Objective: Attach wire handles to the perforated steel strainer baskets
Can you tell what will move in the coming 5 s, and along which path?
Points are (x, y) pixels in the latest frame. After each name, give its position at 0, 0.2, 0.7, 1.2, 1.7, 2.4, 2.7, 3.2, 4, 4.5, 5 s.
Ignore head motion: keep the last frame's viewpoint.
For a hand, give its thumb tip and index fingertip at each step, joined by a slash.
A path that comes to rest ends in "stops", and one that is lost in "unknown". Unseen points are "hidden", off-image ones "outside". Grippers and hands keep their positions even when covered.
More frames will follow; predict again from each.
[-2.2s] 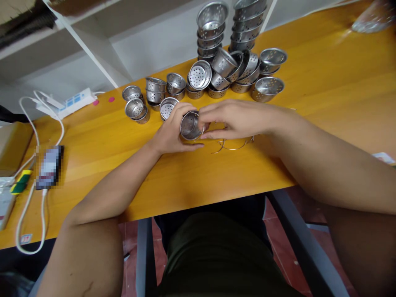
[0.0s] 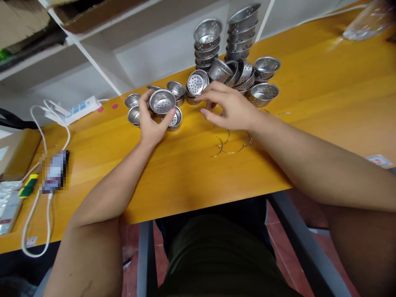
perforated steel strainer basket: (162, 102) (173, 111) (173, 108) (175, 106) stops
tall stack of steel strainer baskets: (207, 45) (207, 45) (207, 45) (207, 45) (207, 45) (207, 45) (207, 45) (207, 45) (203, 49) (204, 12) (230, 83)
left hand: (173, 116)/(153, 89) (182, 125)/(166, 98) (181, 123)/(166, 95) (181, 122)/(166, 95) (180, 121)/(165, 93) (171, 111)/(160, 91) (171, 110)/(161, 94) (202, 141)/(195, 142) (195, 135)/(192, 138) (195, 134)/(197, 130) (207, 143)/(190, 98)
right hand: (199, 114)/(189, 105) (201, 112)/(194, 108) (198, 121)/(194, 121) (193, 136)/(183, 130) (192, 136)/(176, 125) (192, 135)/(182, 130) (192, 135)/(182, 130) (209, 90)/(200, 82) (185, 48)/(192, 31) (194, 14)/outside (238, 109)/(233, 32)

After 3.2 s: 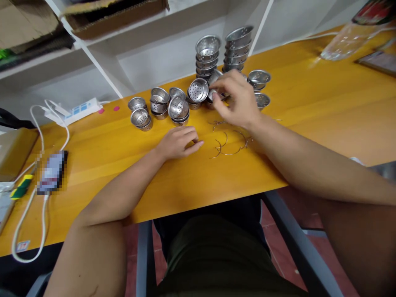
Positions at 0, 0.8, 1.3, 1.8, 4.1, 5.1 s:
tall stack of steel strainer baskets: (207, 58) (204, 59) (206, 29) (232, 90) (109, 107) (109, 107)
perforated steel strainer basket: hidden hidden hidden hidden (215, 105) (203, 119)
left hand: (202, 143)/(195, 144) (196, 137)/(193, 140) (196, 136)/(197, 133) (208, 145)/(193, 103) (78, 74)/(63, 51) (210, 129)/(200, 106)
right hand: (210, 96)/(201, 89) (188, 58)/(194, 44) (198, 30)/outside (238, 112)/(235, 49) (204, 120)/(208, 88) (222, 121)/(220, 121)

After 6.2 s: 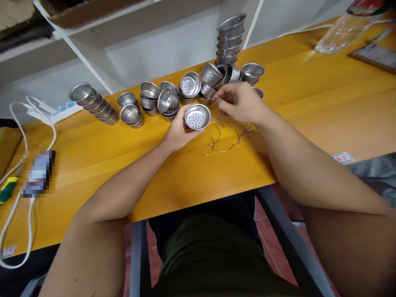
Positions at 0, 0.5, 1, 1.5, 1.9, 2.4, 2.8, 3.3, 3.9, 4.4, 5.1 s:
perforated steel strainer basket: (197, 117) (197, 117) (195, 117) (196, 118) (193, 120) (194, 119) (193, 116) (193, 116) (189, 116) (191, 119) (196, 110)
curved wire handle: (211, 101) (208, 98) (205, 106) (204, 112) (201, 119) (199, 121) (195, 118) (195, 117) (200, 114) hidden hidden
left hand: (202, 133)/(195, 106) (197, 135)/(194, 107) (201, 135)/(195, 107) (201, 137)/(196, 103) (206, 137)/(195, 103) (204, 141)/(195, 104) (200, 133)/(194, 100) (201, 130)/(196, 99) (199, 133)/(188, 101) (201, 132)/(189, 104) (196, 116)/(186, 127)
right hand: (205, 105)/(212, 105) (201, 105)/(202, 101) (200, 111)/(198, 105) (201, 115)/(197, 110) (199, 122)/(194, 121) (200, 131)/(201, 131) (198, 129)/(198, 127) (199, 127)/(198, 127) (198, 127)/(194, 115) (202, 127)/(193, 122) (202, 118)/(200, 116)

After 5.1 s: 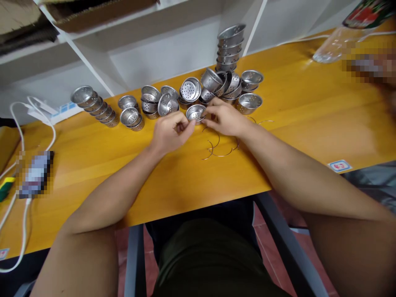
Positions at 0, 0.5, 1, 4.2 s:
tall stack of steel strainer baskets: (95, 106) (97, 106) (96, 106) (107, 117)
left hand: (196, 120)/(185, 131) (98, 101)/(62, 83) (106, 100)/(80, 102) unknown
right hand: (202, 122)/(200, 119) (202, 121)/(199, 113) (201, 122)/(199, 116) (202, 109)/(200, 101)

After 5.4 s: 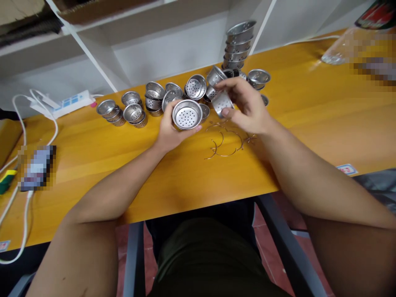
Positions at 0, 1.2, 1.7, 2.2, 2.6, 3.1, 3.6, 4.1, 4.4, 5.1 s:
perforated steel strainer basket: (222, 103) (195, 136) stops
perforated steel strainer basket: (187, 115) (197, 118) (186, 112) (184, 111) (182, 111) (180, 110) (194, 116) (212, 106) (223, 108) (213, 112)
perforated steel strainer basket: (187, 123) (187, 118) (183, 121) (180, 121) (180, 121) (178, 119) (182, 117) (182, 111) stops
left hand: (203, 132)/(185, 102) (198, 129)/(188, 102) (195, 125)/(179, 99) (193, 123)/(179, 104) (191, 123)/(178, 107) (192, 121)/(176, 105) (195, 125)/(185, 102) (195, 124)/(182, 100) (193, 123)/(176, 100) (193, 123)/(180, 101)
right hand: (216, 116)/(207, 93) (183, 132)/(181, 106) (205, 112)/(202, 107) (196, 122)/(189, 121) (196, 122)/(190, 119) (194, 126)/(195, 123) (184, 129)/(185, 99) (200, 125)/(193, 94) (214, 118)/(213, 104) (221, 114)/(226, 105)

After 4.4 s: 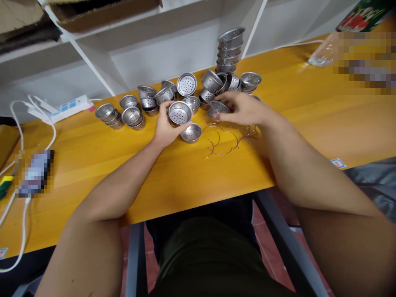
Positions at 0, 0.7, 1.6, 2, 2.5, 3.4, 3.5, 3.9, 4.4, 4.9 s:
perforated steel strainer basket: (218, 110) (209, 113) (209, 113) (209, 113) (209, 113) hidden hidden hidden hidden hidden
perforated steel strainer basket: (179, 114) (181, 114) (183, 115) (183, 112) (185, 113) (184, 115) (185, 115) (189, 119) stops
curved wire handle: hidden hidden (215, 126) (213, 113) (205, 112) (198, 109) (198, 110) (198, 113) (198, 115) (194, 118)
left hand: (190, 125)/(174, 103) (191, 125)/(178, 104) (190, 128)/(179, 105) (188, 130)/(177, 103) (189, 129)/(180, 105) (190, 131)/(181, 106) (191, 132)/(182, 108) (194, 136)/(187, 110) (194, 139)/(189, 111) (200, 142)/(188, 105)
right hand: (211, 119)/(209, 106) (217, 115)/(221, 107) (223, 131)/(225, 129) (208, 116)/(215, 110) (199, 111)/(202, 109) (193, 112)/(190, 108) (193, 111)/(189, 108) (195, 113)/(189, 112) (194, 115)/(190, 115) (194, 117)/(187, 116)

